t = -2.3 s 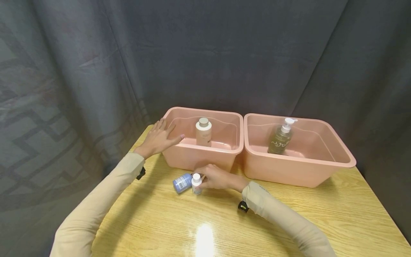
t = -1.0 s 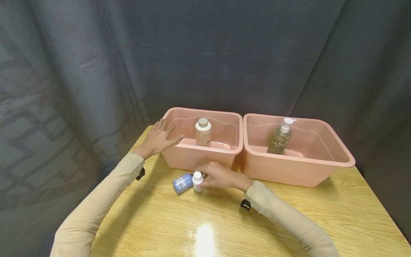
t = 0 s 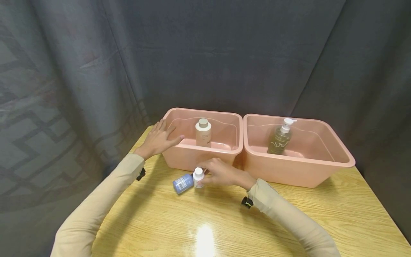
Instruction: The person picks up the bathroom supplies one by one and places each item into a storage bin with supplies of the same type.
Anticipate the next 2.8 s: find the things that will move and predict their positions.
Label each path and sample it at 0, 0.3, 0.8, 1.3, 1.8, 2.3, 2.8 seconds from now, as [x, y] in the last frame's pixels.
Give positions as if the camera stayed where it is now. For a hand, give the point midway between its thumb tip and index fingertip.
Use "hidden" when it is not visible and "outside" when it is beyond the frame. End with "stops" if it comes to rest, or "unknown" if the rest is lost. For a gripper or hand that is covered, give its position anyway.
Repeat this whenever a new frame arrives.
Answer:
small white bottle with white cap: [198, 178] [199, 176] [201, 171] [200, 167] [202, 162] [202, 158] hidden
right hand: [199, 182] [200, 179] [201, 175] [201, 168] [201, 162] [202, 155] unknown

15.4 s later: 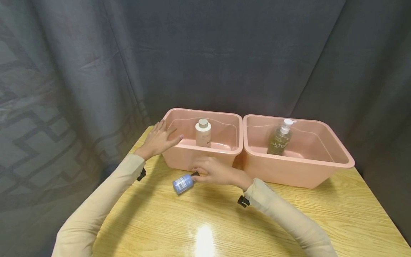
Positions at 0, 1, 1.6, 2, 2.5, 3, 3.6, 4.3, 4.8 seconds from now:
right hand: [191, 177] [189, 183] [188, 186] [187, 186] [188, 187] [188, 186] [187, 186] [188, 188] [190, 189]

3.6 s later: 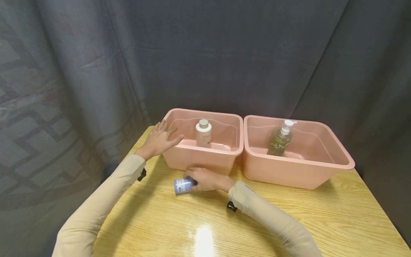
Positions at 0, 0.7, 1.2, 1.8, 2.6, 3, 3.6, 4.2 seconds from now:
small blue bottle with black cap: [186, 185] [186, 186] [186, 186] [187, 186] [188, 183] [188, 182] [189, 180] [189, 177]
right hand: [187, 187] [188, 188] [190, 189] [190, 188] [190, 185] [190, 183] [190, 179] [191, 178]

